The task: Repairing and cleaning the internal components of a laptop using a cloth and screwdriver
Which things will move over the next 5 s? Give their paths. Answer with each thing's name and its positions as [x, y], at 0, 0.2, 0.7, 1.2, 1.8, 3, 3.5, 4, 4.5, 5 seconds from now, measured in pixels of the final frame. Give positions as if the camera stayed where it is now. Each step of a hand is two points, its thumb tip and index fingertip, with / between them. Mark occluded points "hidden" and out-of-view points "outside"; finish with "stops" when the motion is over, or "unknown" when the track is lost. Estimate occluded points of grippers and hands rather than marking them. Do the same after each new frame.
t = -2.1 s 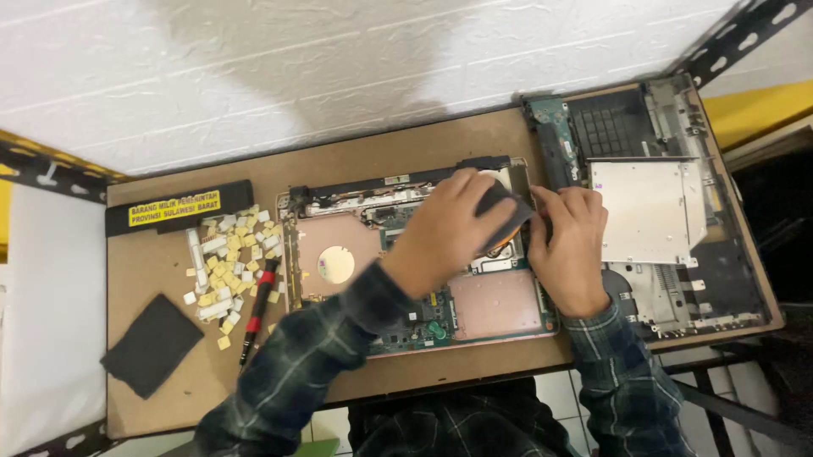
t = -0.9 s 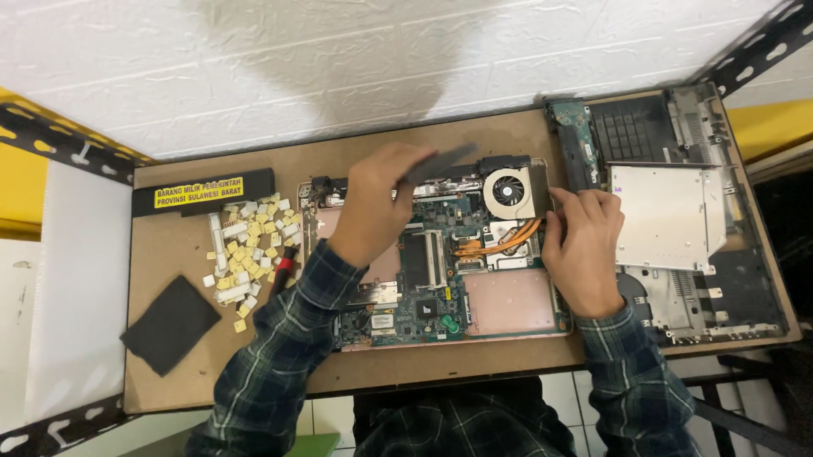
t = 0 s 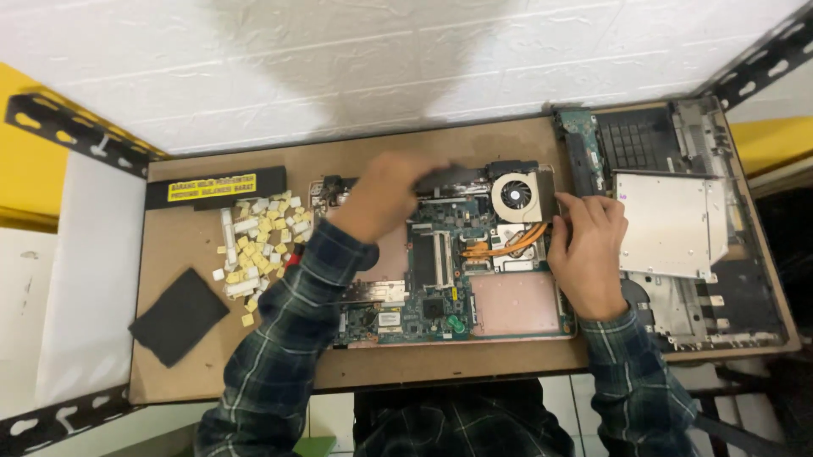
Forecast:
dark gray cleaning cloth: [438, 178] [414, 193] [316, 190] [368, 249] [379, 250] [381, 257] [334, 266] [360, 294] [383, 332] [416, 343]
left hand: [412, 186]/[441, 171] [391, 201]/[415, 192] [292, 205]/[302, 178] [360, 271]/[366, 252] [359, 266]/[369, 241] [381, 274]/[379, 262] [325, 288]/[333, 265] [331, 312]/[347, 283] [355, 356]/[375, 318] [409, 357]/[421, 344]

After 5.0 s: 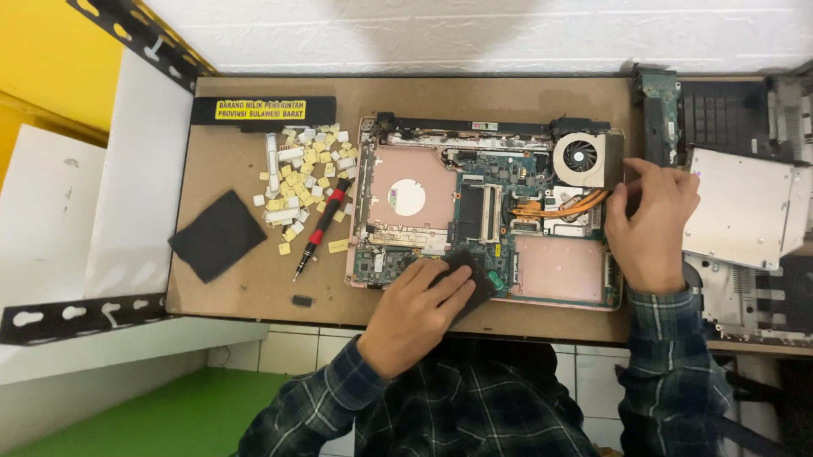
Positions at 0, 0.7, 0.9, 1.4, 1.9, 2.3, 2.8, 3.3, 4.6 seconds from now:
dark gray cleaning cloth: [466, 281] [426, 265] [366, 254] [376, 276] [380, 257] [373, 174] [365, 169] [361, 211] [375, 137]
left hand: [457, 293]/[471, 282] [400, 308]/[423, 254] [350, 268]/[356, 242] [355, 297]/[367, 270] [355, 282]/[375, 244] [349, 189]/[364, 169] [353, 180]/[359, 157] [348, 228]/[350, 208] [342, 154]/[370, 136]

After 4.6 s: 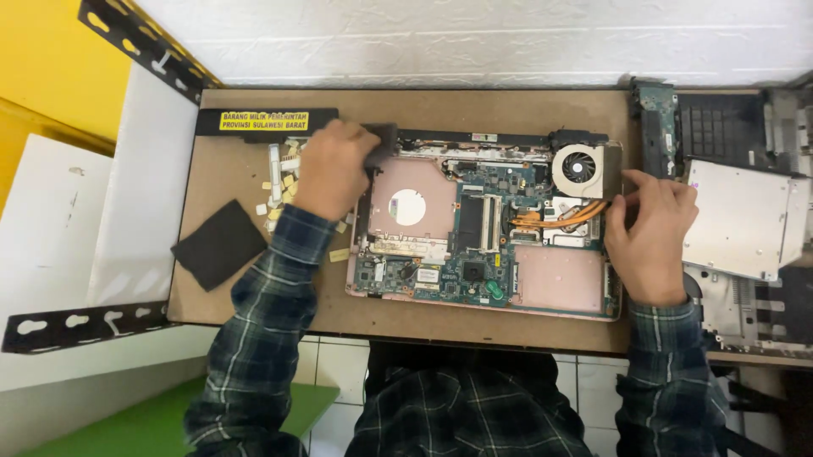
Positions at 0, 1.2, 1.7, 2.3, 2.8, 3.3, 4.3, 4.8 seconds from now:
dark gray cleaning cloth: [379, 143] [364, 111] [350, 116] [342, 102] [370, 110] [373, 145] [382, 137] [382, 138]
left hand: [346, 159]/[373, 143] [340, 125]/[361, 110] [329, 130]/[341, 111] [325, 119]/[342, 97] [364, 109]/[365, 92] [348, 140]/[365, 139] [351, 134]/[354, 135] [379, 142]/[375, 134]

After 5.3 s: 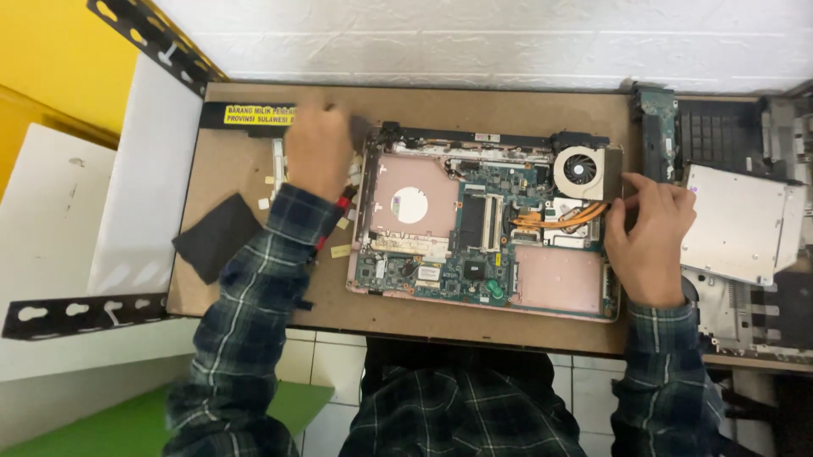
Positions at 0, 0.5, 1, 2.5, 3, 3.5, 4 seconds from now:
dark gray cleaning cloth: [358, 129] [371, 127] [374, 137] [393, 147] [386, 138] [330, 234] [338, 257]
left hand: [337, 122]/[339, 122] [346, 134]/[355, 114] [349, 149]/[358, 127] [374, 143]/[384, 144] [370, 141]/[372, 134] [328, 237]/[331, 222] [343, 252]/[338, 245]

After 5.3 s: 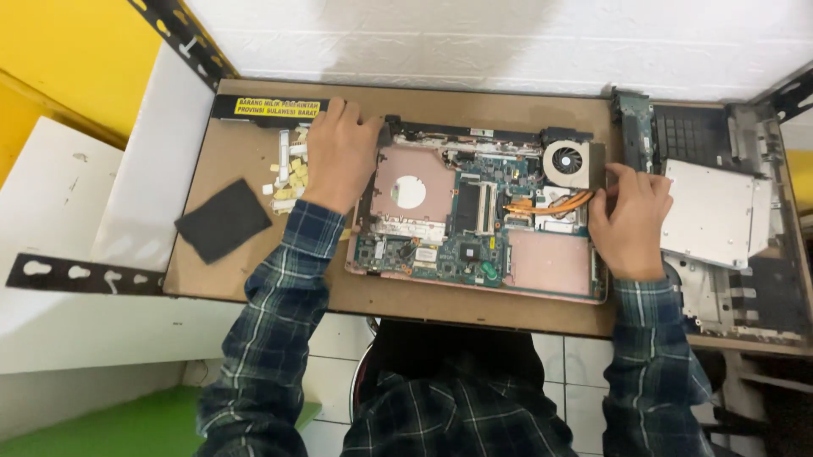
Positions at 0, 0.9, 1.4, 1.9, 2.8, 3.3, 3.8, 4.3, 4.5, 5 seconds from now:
dark gray cleaning cloth: [382, 133] [375, 117] [391, 130] [401, 134] [391, 128] [375, 122] [342, 99] [371, 113] [366, 119] [364, 121]
left hand: [362, 129]/[372, 128] [359, 105]/[364, 109] [398, 131]/[388, 128] [390, 134]/[388, 135] [393, 133]/[381, 120] [365, 111]/[361, 111] [339, 112]/[336, 82] [371, 106]/[377, 107] [364, 107]/[368, 109] [361, 111]/[364, 117]
right hand: [603, 191]/[607, 166] [601, 190]/[606, 166] [599, 192]/[606, 165] [601, 190]/[605, 164] [599, 188]/[604, 163] [601, 190]/[605, 163] [601, 188]/[605, 162] [578, 171]/[607, 147] [563, 176]/[602, 144] [581, 169]/[597, 153]

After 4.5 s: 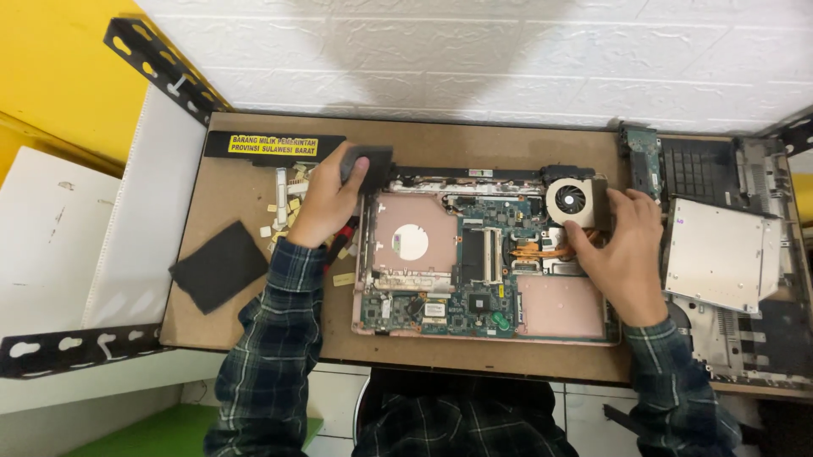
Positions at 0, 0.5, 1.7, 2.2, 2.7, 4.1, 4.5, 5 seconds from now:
dark gray cleaning cloth: [367, 168] [365, 170] [375, 159] [414, 218] [430, 254] [505, 204] [513, 207] [478, 188]
left hand: [366, 158]/[370, 156] [363, 162]/[366, 164] [358, 162]/[363, 147] [411, 239]/[411, 209] [402, 259]/[424, 246] [497, 215]/[502, 217] [510, 209]/[513, 214] [452, 196]/[478, 181]
right hand: [572, 226]/[612, 193] [591, 219]/[606, 201] [592, 221]/[613, 200] [593, 221]/[613, 199] [593, 222]/[614, 197] [602, 223]/[613, 198] [603, 223]/[614, 200] [596, 224]/[608, 194]

